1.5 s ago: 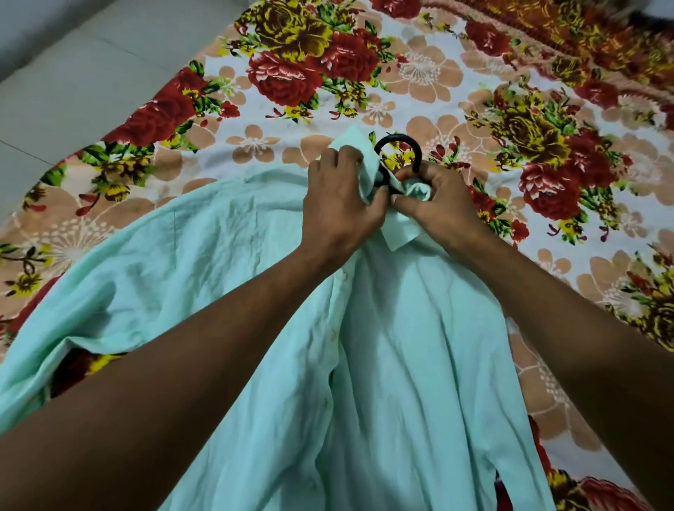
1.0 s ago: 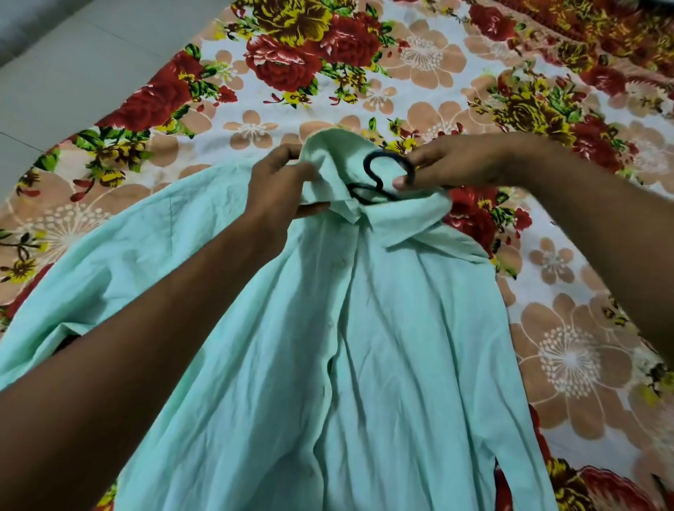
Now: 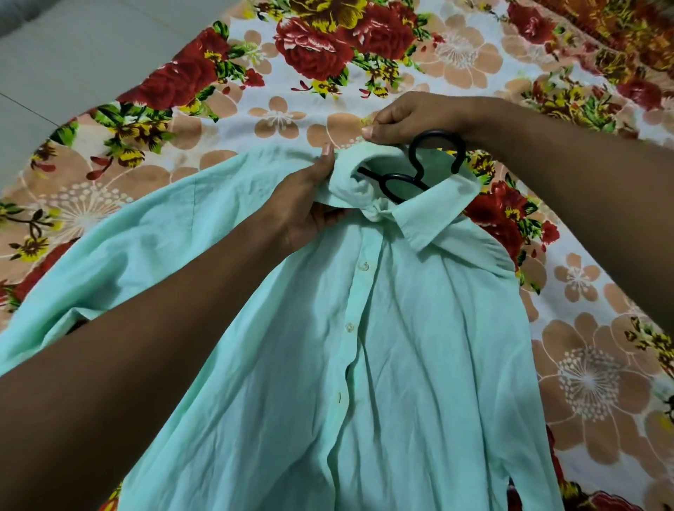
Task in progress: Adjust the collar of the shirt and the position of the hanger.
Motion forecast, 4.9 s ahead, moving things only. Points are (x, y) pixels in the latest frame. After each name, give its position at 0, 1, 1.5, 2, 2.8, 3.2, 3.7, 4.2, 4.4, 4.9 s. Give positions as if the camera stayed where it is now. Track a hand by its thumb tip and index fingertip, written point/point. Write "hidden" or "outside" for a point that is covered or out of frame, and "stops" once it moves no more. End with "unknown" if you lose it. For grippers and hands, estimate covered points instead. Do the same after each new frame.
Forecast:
mint green button-up shirt: (345, 363) (344, 364) (340, 369) (336, 417) (333, 424) (332, 424) (336, 392) (346, 331) (345, 333) (350, 319)
black plastic hanger: (405, 184) (405, 184) (407, 200) (378, 270) (367, 287) (371, 277) (387, 238) (410, 162) (411, 165) (405, 162)
left hand: (332, 150)/(352, 166) (396, 151)/(393, 160) unknown
right hand: (363, 135)/(382, 158) (449, 187)/(445, 190) (471, 180)/(466, 197) (436, 268)/(432, 277) (440, 273)/(448, 308) (465, 305)/(456, 270) (449, 262)/(444, 246) (487, 178)/(480, 158) (436, 157)/(446, 138) (419, 131)/(417, 126)

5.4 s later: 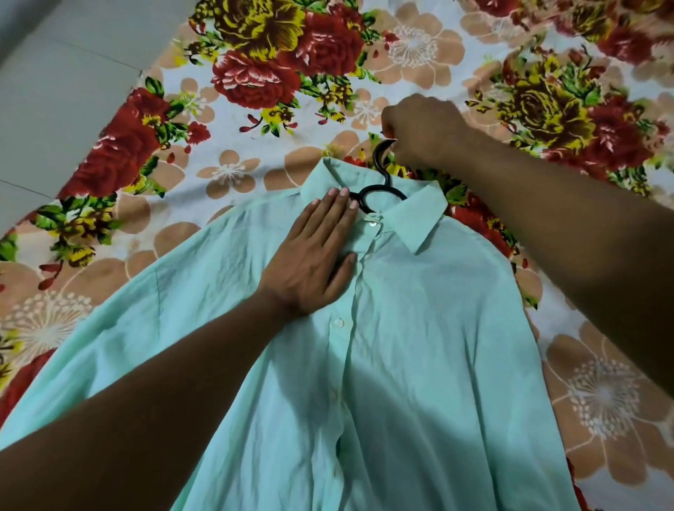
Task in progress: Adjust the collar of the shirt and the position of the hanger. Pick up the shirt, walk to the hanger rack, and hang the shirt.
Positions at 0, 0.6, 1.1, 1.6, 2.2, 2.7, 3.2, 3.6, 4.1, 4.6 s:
mint green button-up shirt: (337, 374) (339, 375) (339, 378) (335, 389) (353, 483) hidden hidden hidden hidden hidden
black plastic hanger: (381, 195) (381, 200) (381, 200) (381, 203) (499, 167) hidden hidden hidden hidden hidden
left hand: (352, 250)/(349, 198) (349, 250)/(345, 202) (350, 250)/(350, 204) (317, 216)/(306, 177) (311, 166)/(314, 114) unknown
right hand: (400, 147)/(394, 132) (437, 168)/(450, 199) (438, 166)/(438, 178) (420, 223)/(432, 204) (589, 235)/(574, 191) unknown

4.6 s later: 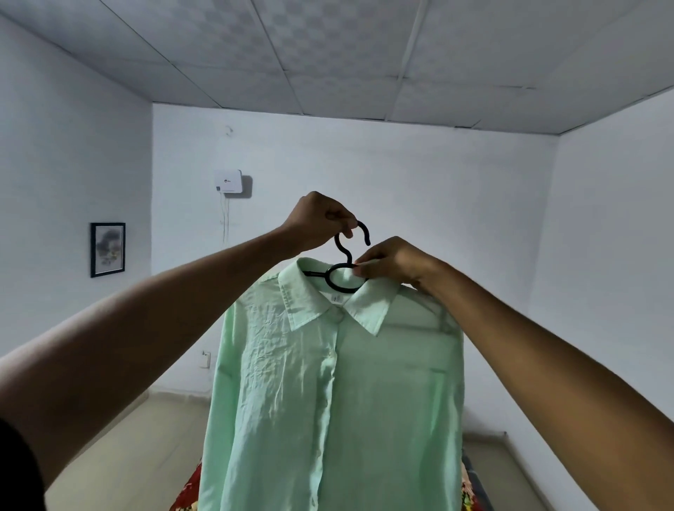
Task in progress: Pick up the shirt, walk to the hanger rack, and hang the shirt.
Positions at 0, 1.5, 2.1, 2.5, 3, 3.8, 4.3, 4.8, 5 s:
mint green button-up shirt: (332, 400) (335, 393) (334, 384) (333, 381) (335, 382) (346, 384) (191, 498) hidden hidden
black plastic hanger: (345, 276) (359, 270) (356, 259) (356, 253) (353, 257) (348, 260) (177, 276) hidden hidden
left hand: (351, 223)/(353, 225) (277, 283)/(284, 271) (283, 264)/(289, 260) (285, 262)/(289, 253) (287, 253)/(306, 237) (343, 227)/(340, 225) (143, 224)/(153, 220) unknown
right hand: (355, 273)/(357, 270) (371, 276)/(363, 260) (366, 258)/(365, 247) (383, 275)/(383, 266) (382, 273)/(382, 265) (380, 271)/(382, 266) (243, 283)/(238, 278) unknown

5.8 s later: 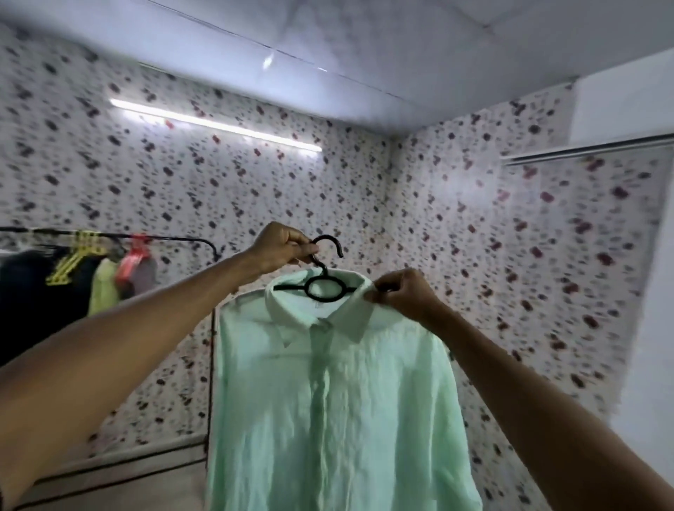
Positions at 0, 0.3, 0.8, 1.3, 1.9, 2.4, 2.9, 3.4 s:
mint green button-up shirt: (329, 411) (248, 340) (216, 293) (222, 278) (206, 284) (191, 286) (186, 282) (191, 290)
black plastic hanger: (325, 287) (247, 271) (224, 243) (220, 240) (200, 252) (187, 253) (186, 244) (186, 251)
left hand: (316, 250)/(313, 251) (240, 244)/(239, 246) (220, 224)/(221, 225) (213, 227)/(213, 228) (183, 239)/(180, 232) (174, 244)/(179, 232) (171, 244)/(179, 232) (172, 251)/(177, 234)
right hand: (366, 298)/(369, 296) (280, 277)/(281, 275) (244, 248)/(246, 248) (232, 241)/(234, 242) (211, 253)/(212, 255) (197, 254)/(197, 256) (198, 247)/(197, 249) (196, 253)/(196, 256)

